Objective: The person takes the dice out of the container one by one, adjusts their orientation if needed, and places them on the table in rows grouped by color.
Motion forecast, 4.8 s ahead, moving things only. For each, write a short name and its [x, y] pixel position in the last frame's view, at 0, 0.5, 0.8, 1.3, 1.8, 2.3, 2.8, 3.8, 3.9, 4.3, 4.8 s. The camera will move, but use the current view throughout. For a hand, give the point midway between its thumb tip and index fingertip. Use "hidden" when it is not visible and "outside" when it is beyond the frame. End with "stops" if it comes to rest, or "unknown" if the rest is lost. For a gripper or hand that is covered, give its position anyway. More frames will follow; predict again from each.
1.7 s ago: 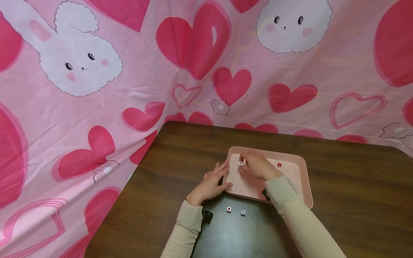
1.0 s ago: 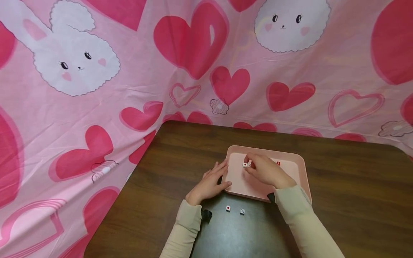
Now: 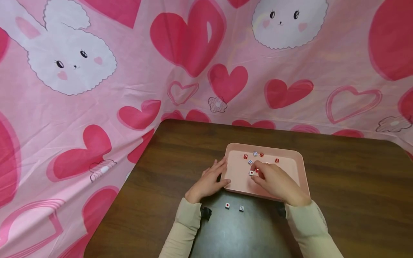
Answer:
white die with red dot: [252, 173] [257, 180] [259, 183] [260, 188] [261, 194] [257, 203] [257, 207] [256, 212] stops
right hand: [253, 176] [258, 184] [260, 187] [262, 193] [262, 198] [258, 207] [259, 213] [257, 217] stops

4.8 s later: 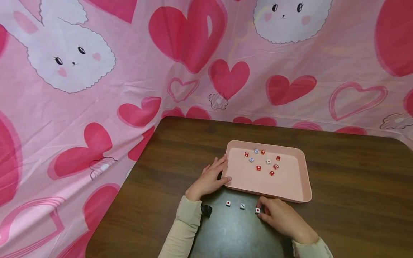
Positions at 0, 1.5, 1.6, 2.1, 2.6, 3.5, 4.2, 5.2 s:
right hand: [258, 217] [259, 216] [259, 216] [260, 215] [261, 210] [263, 178] [260, 163] [256, 161]

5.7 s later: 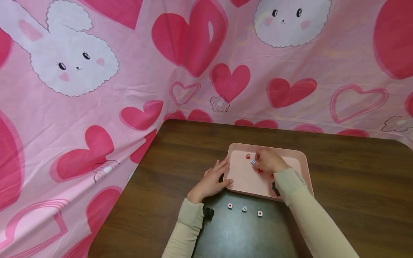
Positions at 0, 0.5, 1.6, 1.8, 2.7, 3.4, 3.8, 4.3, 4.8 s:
white die with blue dots: [253, 163] [252, 162] [253, 163] [253, 163] [256, 163] [259, 171] [263, 175] [268, 182] [273, 189]
right hand: [256, 165] [254, 166] [254, 166] [254, 167] [257, 166] [261, 174] [265, 179] [270, 185] [273, 193]

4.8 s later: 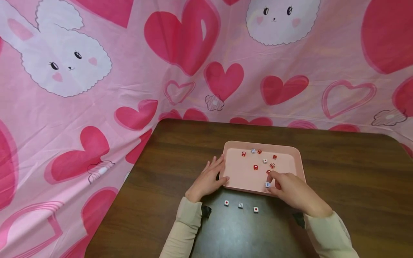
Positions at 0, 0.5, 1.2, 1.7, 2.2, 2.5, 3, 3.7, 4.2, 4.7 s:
white die with blue dots: [268, 185] [271, 191] [273, 200] [272, 206] [271, 209] stops
right hand: [268, 188] [273, 195] [274, 204] [274, 211] [273, 215] [273, 216] [272, 217] [273, 218] [274, 215] [270, 198]

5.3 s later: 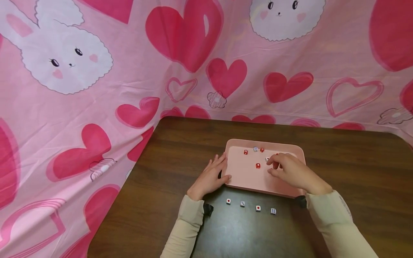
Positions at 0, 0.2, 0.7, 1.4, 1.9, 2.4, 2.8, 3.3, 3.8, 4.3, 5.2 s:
white die with blue dots: [256, 149] [256, 149] [256, 149] [256, 149] [256, 150] [256, 155] [256, 156] [256, 155] [256, 156] [256, 156] [260, 159]
right hand: [270, 170] [268, 166] [261, 158] [256, 154] [256, 155] [257, 159] [257, 159] [257, 159] [258, 159] [257, 159] [261, 162]

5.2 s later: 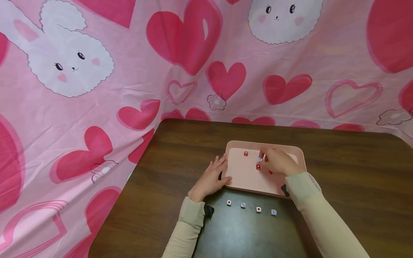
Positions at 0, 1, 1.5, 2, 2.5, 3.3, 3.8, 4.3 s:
white die with blue dots: [259, 160] [265, 170] [273, 177] [282, 184] [285, 191] [290, 208] [288, 213] [287, 214]
right hand: [261, 164] [267, 174] [274, 180] [284, 188] [288, 195] [293, 215] [292, 220] [290, 220]

